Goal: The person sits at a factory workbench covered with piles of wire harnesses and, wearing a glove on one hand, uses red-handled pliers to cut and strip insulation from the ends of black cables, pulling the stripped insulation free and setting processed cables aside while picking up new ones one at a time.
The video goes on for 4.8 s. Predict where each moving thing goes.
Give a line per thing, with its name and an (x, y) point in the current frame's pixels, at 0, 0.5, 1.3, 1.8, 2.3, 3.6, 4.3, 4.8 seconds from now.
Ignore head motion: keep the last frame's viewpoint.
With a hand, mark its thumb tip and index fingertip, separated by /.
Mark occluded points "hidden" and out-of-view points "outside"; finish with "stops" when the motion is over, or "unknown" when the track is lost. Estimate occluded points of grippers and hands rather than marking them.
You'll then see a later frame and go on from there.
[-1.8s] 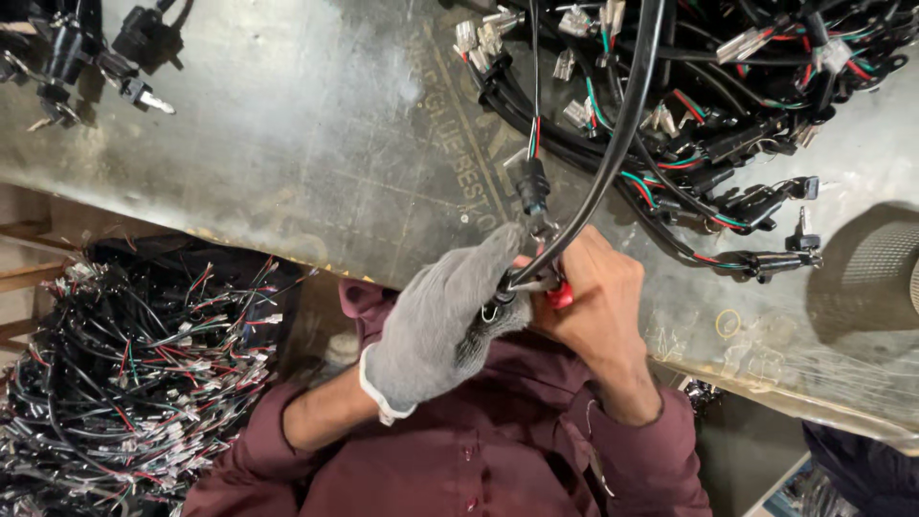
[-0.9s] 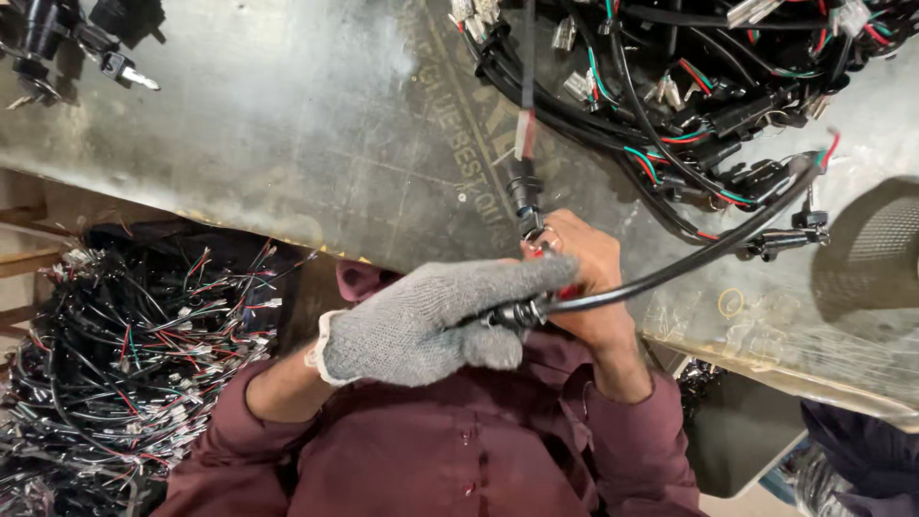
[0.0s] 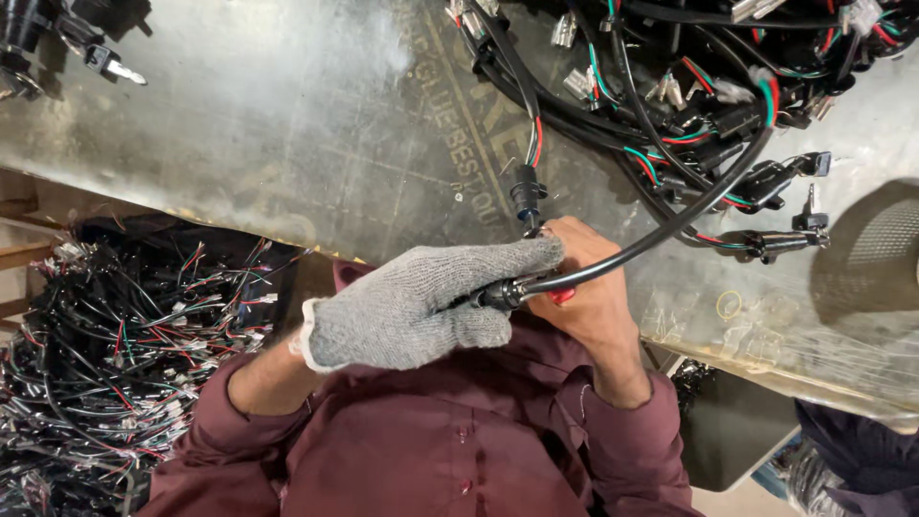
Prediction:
red-handled pliers: (560, 290) (556, 275) (641, 215) stops
black key switch wire harness: (596, 269) (267, 94) outside stops
black key switch wire harness: (533, 155) (545, 152) (518, 190) (562, 276) (456, 228) (505, 225) (436, 234) (444, 209)
left hand: (501, 332)/(538, 247) (344, 142)/(291, 102) (516, 295)/(522, 264) (487, 266)/(505, 230) (431, 207)/(480, 184) (482, 267)/(512, 251) (519, 284)/(508, 179) (508, 271)/(508, 178)
right hand: (524, 274)/(535, 248) (545, 254)/(558, 232) (553, 269)/(547, 244) (529, 354)/(530, 340) (522, 288)/(529, 290) (514, 260)/(514, 228) (536, 270)/(534, 231) (524, 277)/(530, 233)

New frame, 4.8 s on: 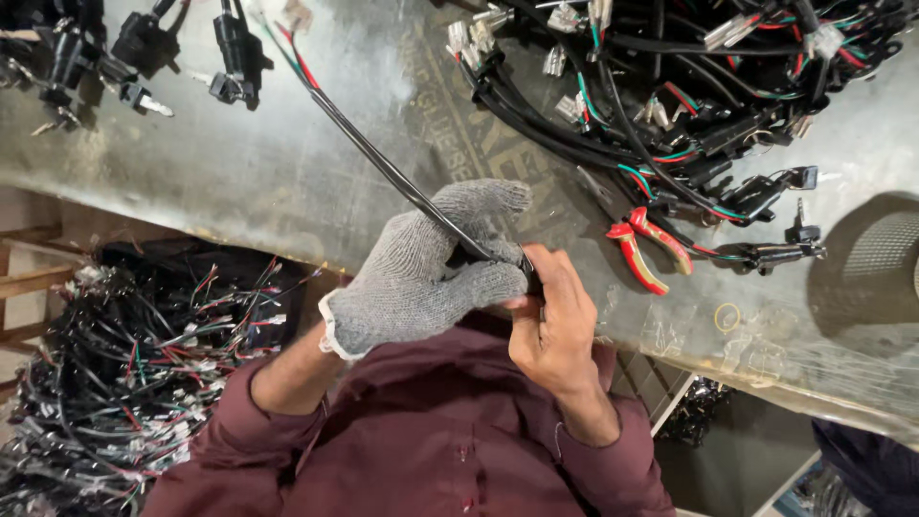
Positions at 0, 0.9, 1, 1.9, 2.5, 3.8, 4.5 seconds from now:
red-handled pliers: (630, 231) (630, 231) (630, 231) (620, 232) (531, 278) (540, 305) (522, 264)
black key switch wire harness: (445, 227) (451, 288) (424, 317) (499, 190) (560, 244) (566, 239) (524, 225)
left hand: (505, 284)/(504, 197) (499, 363)/(524, 326) (505, 377)/(520, 345) (475, 261)/(489, 232) (469, 304)/(466, 239) (479, 306)/(498, 246) (435, 276)/(425, 204)
right hand: (523, 292)/(527, 249) (509, 326)/(496, 299) (519, 365)/(476, 306) (600, 243)/(655, 233) (514, 279)/(526, 250) (515, 314)/(543, 288) (496, 284)/(525, 241)

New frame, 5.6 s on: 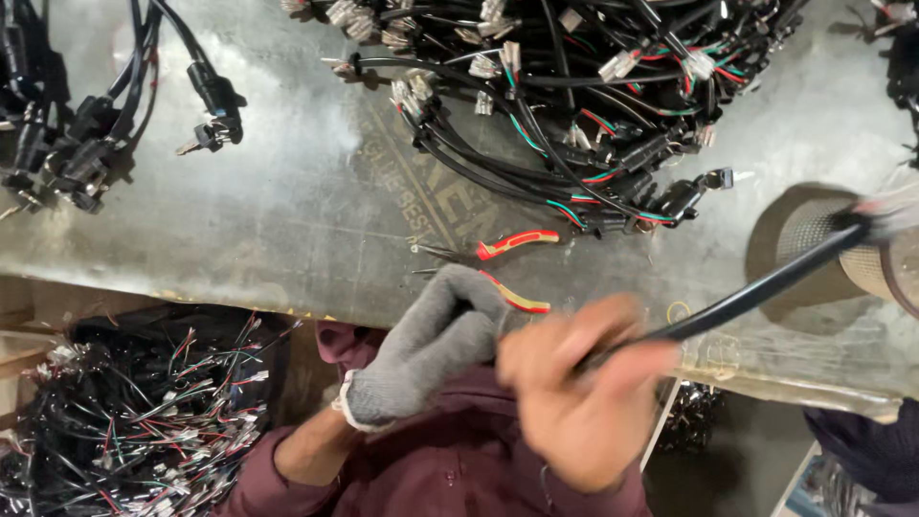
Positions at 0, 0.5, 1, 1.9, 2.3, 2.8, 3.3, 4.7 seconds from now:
black key switch wire harness: (675, 330) (468, 342) (614, 448) (384, 312) (399, 296) (395, 289) (398, 310) (413, 211)
left hand: (490, 329)/(495, 315) (427, 293)/(457, 301) (586, 467)/(591, 427) (472, 328)/(449, 274) (478, 328)/(463, 241) (474, 306)/(456, 253) (473, 312)/(469, 269) (425, 277)/(434, 251)
right hand: (644, 340)/(560, 351) (481, 344)/(487, 338) (792, 421)/(718, 326) (498, 320)/(489, 278) (510, 310)/(499, 285) (502, 308)/(495, 271) (489, 311)/(480, 287) (483, 298)/(513, 252)

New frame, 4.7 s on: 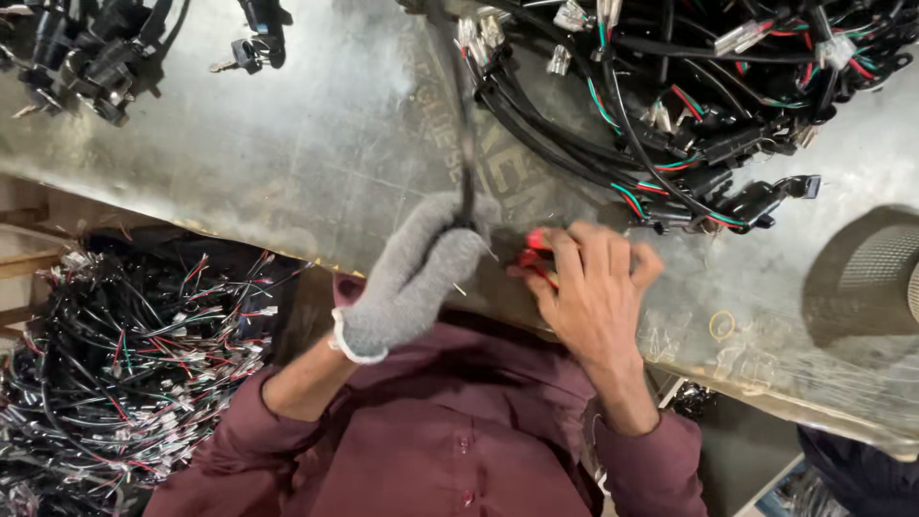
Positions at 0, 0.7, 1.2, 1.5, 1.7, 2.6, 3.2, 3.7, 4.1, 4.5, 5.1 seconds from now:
red-handled pliers: (533, 256) (559, 293) (550, 296) (559, 303) (546, 308) (538, 259) (563, 230) stops
black key switch wire harness: (468, 172) (595, 250) (586, 242) (585, 238) (602, 242) (439, 212) hidden hidden hidden hidden hidden
black key switch wire harness: (752, 205) (752, 205) (752, 205) (752, 205) (752, 205) (752, 205) (768, 321) (549, 352) (503, 283) (650, 403) (551, 218)
left hand: (467, 246)/(480, 218) (524, 346)/(532, 231) (519, 330)/(520, 247) (482, 314)/(508, 251) (492, 306)/(515, 244) (430, 250)/(421, 183) (623, 366)/(637, 276) (538, 251)/(555, 252) (522, 226)/(541, 240) (595, 412)/(602, 362) (509, 281)/(538, 273)
right hand: (518, 274)/(560, 231) (535, 280)/(550, 262) (539, 295)/(545, 267) (535, 300)/(565, 287) (516, 308)/(549, 286) (509, 284)/(558, 246) (842, 320)/(784, 298) (568, 400)/(550, 392) (534, 311)/(533, 299) (652, 431)/(648, 387) (574, 284)/(591, 232)

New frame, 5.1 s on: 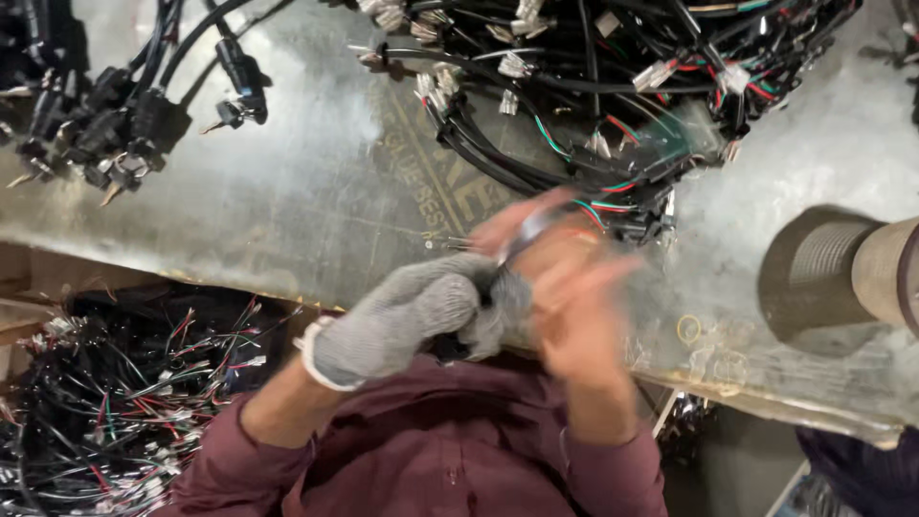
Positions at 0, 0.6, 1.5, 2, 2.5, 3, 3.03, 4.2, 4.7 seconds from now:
red-handled pliers: (523, 252) (523, 252) (523, 252) (523, 252) (521, 254) (616, 305) (599, 317) (534, 326) (522, 337)
black key switch wire harness: (517, 244) (414, 277) (435, 268) (392, 366) (445, 192) (563, 268) (567, 267) stops
left hand: (475, 301)/(504, 293) (489, 315)/(479, 236) (518, 346)/(517, 309) (500, 382)/(509, 355) (476, 274)/(484, 238) (515, 341)/(521, 281) (521, 348)/(523, 280) (493, 344)/(494, 274) (474, 327)/(501, 271)
right hand: (545, 304)/(555, 254) (516, 317)/(516, 273) (512, 327)/(497, 310) (510, 379)/(469, 335) (489, 303)/(527, 247) (559, 307)/(558, 269) (544, 311)/(547, 270) (513, 315)/(530, 305) (500, 344)/(528, 320)

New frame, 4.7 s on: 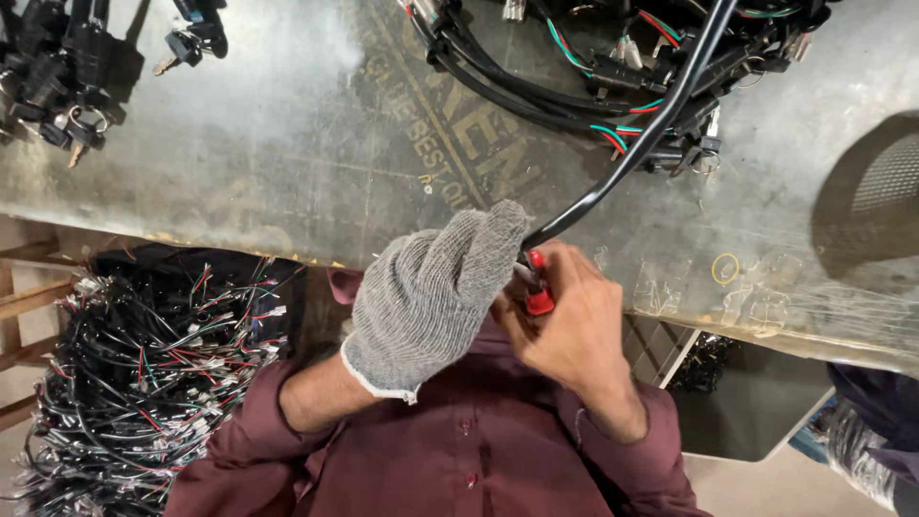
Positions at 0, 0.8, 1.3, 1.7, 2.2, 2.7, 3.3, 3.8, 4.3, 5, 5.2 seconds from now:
red-handled pliers: (534, 283) (519, 233) (541, 202) stops
black key switch wire harness: (593, 198) (492, 200) hidden hidden hidden hidden hidden hidden hidden hidden hidden
black key switch wire harness: (650, 158) (650, 158) (660, 134) (565, 135) (387, 114) (522, 265) (429, 257) (586, 369) (435, 208) (459, 187) (439, 174)
left hand: (481, 275)/(507, 211) (437, 244)/(429, 183) (456, 217)/(435, 138) (551, 211)/(543, 131) (397, 192)/(412, 170) (476, 287)/(506, 286) (427, 286)/(456, 274) (552, 413)/(556, 379) (491, 264)/(502, 242) (506, 276)/(499, 207) (511, 270)/(502, 163)
right hand: (512, 289)/(542, 262) (500, 246)/(530, 210) (631, 127)/(652, 131) (589, 164)/(574, 145) (532, 174)/(551, 138) (498, 245)/(484, 252) (513, 301)/(520, 285) outside/(779, 472) (495, 276)/(489, 218) (540, 275)/(527, 220) (532, 269)/(526, 217)

